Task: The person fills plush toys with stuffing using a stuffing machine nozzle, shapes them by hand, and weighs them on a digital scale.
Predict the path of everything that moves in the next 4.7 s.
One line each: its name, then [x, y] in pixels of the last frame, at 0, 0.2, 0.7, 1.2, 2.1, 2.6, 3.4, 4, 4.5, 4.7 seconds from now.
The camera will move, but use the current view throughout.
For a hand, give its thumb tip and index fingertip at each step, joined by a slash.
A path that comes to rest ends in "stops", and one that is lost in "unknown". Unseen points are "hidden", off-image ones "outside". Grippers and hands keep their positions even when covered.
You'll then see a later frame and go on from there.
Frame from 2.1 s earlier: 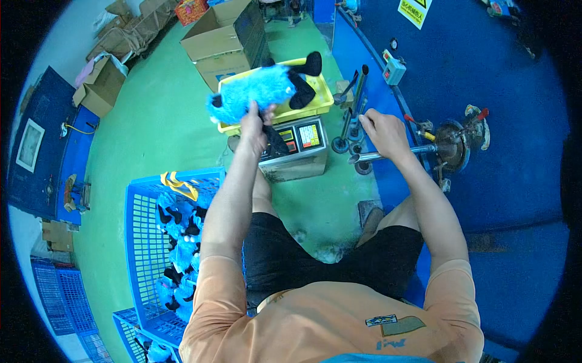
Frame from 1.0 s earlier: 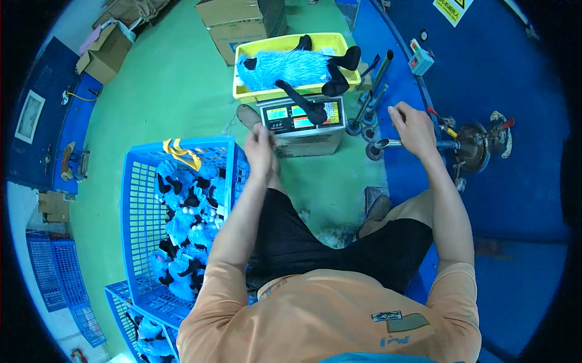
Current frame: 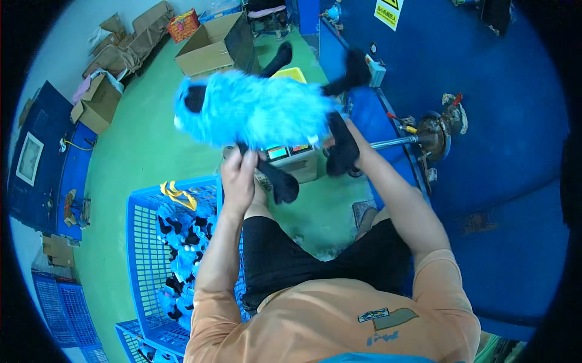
blue furry plush toy with black limbs: [256, 111] [256, 164] [268, 175] [278, 181] [343, 127] [355, 126] [362, 125] [341, 133] stops
left hand: [251, 155]/[259, 158] [234, 172]/[254, 170] [255, 187]/[278, 184] [263, 195]/[285, 193] [353, 150]/[347, 145] [348, 158]/[341, 152] [361, 155]/[348, 155] [325, 192]/[331, 195] [322, 172]/[323, 171] [340, 161]/[336, 164]
right hand: [325, 129]/[320, 126] [307, 150]/[304, 142] [327, 174]/[327, 173] [322, 178]/[322, 168] [373, 129]/[378, 129] [384, 120]/[389, 124] [390, 118]/[396, 122] [371, 118]/[379, 124] stops

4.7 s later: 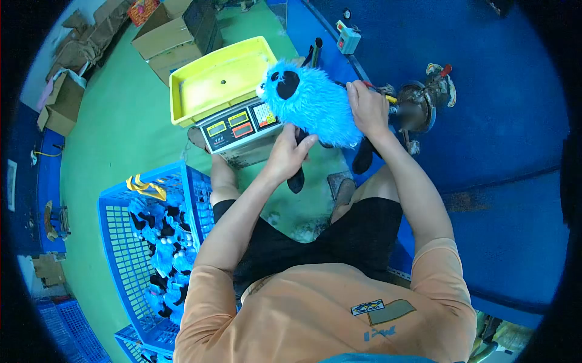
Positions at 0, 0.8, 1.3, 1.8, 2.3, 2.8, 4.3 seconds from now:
blue furry plush toy with black limbs: [312, 103] [290, 113] [295, 123] [273, 131] [110, 263] outside hidden
left hand: [312, 136]/[308, 140] [290, 129]/[289, 127] [313, 138]/[310, 140] [286, 151]/[283, 146] [117, 261]/[134, 261] [153, 335]/[155, 328] [188, 225]/[187, 229]
right hand: [349, 87]/[358, 94] [320, 97]/[330, 101] [325, 99]/[334, 102] [311, 106]/[314, 105] [315, 106]/[320, 101] [318, 103]/[321, 97] [325, 105]/[329, 109]

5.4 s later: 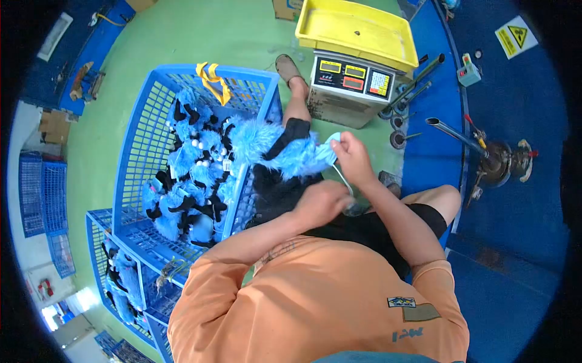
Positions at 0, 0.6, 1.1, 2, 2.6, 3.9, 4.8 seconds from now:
blue furry plush toy with black limbs: [282, 152] [382, 131] [450, 136] [448, 113] [466, 133] [467, 144] [473, 147]
left hand: [345, 200]/[346, 195] [361, 137]/[360, 140] [391, 141]/[397, 143] [414, 139]/[414, 124] [404, 118]/[402, 110] [420, 122]/[416, 118] [420, 130]/[422, 128]
right hand: [331, 147]/[335, 153] [404, 121]/[399, 118] [490, 152]/[491, 146] [456, 111]/[456, 97] [444, 136]/[446, 118] [444, 137]/[444, 126] [453, 141]/[453, 129]

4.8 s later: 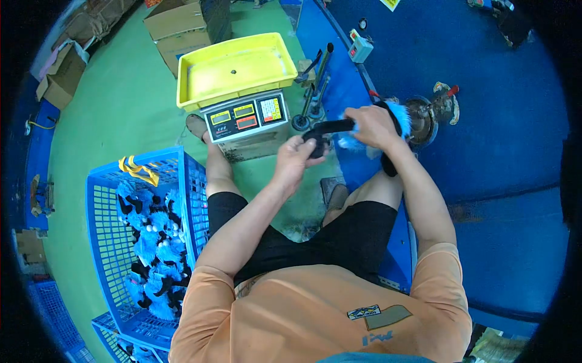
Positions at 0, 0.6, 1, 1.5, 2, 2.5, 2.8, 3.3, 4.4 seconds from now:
blue furry plush toy with black limbs: [378, 125] [375, 125] [388, 124] [388, 125] [380, 124] [364, 125] [355, 125] [340, 121] [343, 138]
left hand: [312, 141]/[315, 138] [306, 140]/[307, 140] [328, 136]/[329, 133] [320, 131]/[323, 124] [309, 133]/[309, 131] [279, 143]/[281, 142] [264, 150]/[267, 149] [262, 129]/[290, 126] [323, 145]/[323, 144]
right hand: [357, 129]/[351, 118] [351, 129]/[345, 119] [369, 127]/[363, 116] [368, 127]/[362, 117] [360, 128]/[351, 118] [338, 132]/[333, 121] [326, 131]/[324, 123] [326, 159]/[323, 144] [310, 123]/[312, 115]

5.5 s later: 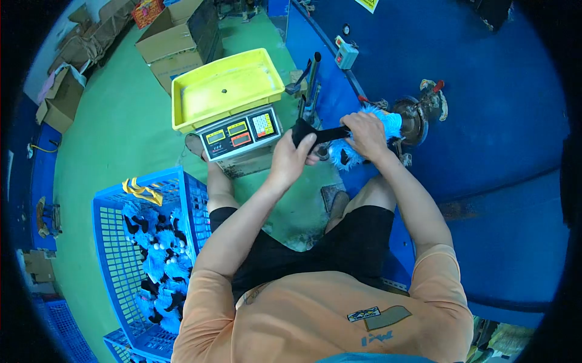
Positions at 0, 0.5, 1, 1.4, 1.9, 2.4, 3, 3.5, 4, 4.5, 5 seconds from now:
blue furry plush toy with black limbs: [364, 136] [356, 139] [328, 152] [314, 156] [332, 135] [325, 137] [323, 131] [329, 132] [316, 137] [319, 136] [310, 137]
left hand: [312, 136]/[310, 139] [289, 142]/[292, 143] [245, 150]/[248, 148] [260, 170]/[262, 159] [305, 140]/[295, 127] [298, 140]/[292, 134] [287, 115]/[287, 114] [288, 120]/[291, 115] [289, 145]/[282, 128] [296, 138]/[290, 124] [284, 147]/[272, 131]
right hand: [350, 136]/[345, 122] [338, 138]/[334, 124] [301, 148]/[308, 137] [282, 142]/[296, 134] [336, 102]/[346, 103] [325, 136]/[325, 123] [325, 138]/[326, 124] [325, 139]/[328, 126] [314, 137]/[318, 124] [328, 112]/[337, 118] [312, 117]/[322, 119]

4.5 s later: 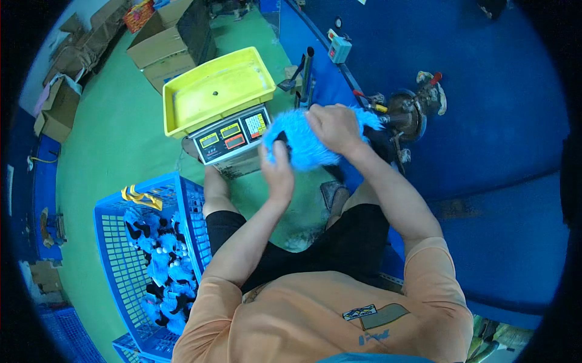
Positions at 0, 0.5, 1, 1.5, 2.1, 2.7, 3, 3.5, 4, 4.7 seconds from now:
blue furry plush toy with black limbs: [311, 137] [301, 138] [309, 138] [325, 133] [321, 136] [325, 136] [325, 135] [313, 137] [315, 135] [285, 142]
left hand: [286, 140]/[280, 125] [275, 150]/[263, 134] [290, 149]/[278, 133] [296, 158]/[285, 143] [301, 163]/[285, 142] [306, 160]/[291, 146] [296, 157]/[287, 144] [286, 156]/[272, 142] [288, 150]/[274, 136] [268, 166]/[259, 153]
right hand: [319, 111]/[329, 116] [302, 117]/[313, 119] [321, 107]/[329, 112] [325, 111]/[333, 115] [325, 108]/[333, 114] [334, 106]/[341, 110] [326, 112]/[336, 119] [325, 106]/[336, 112] [327, 104]/[336, 111] [292, 113]/[302, 118]

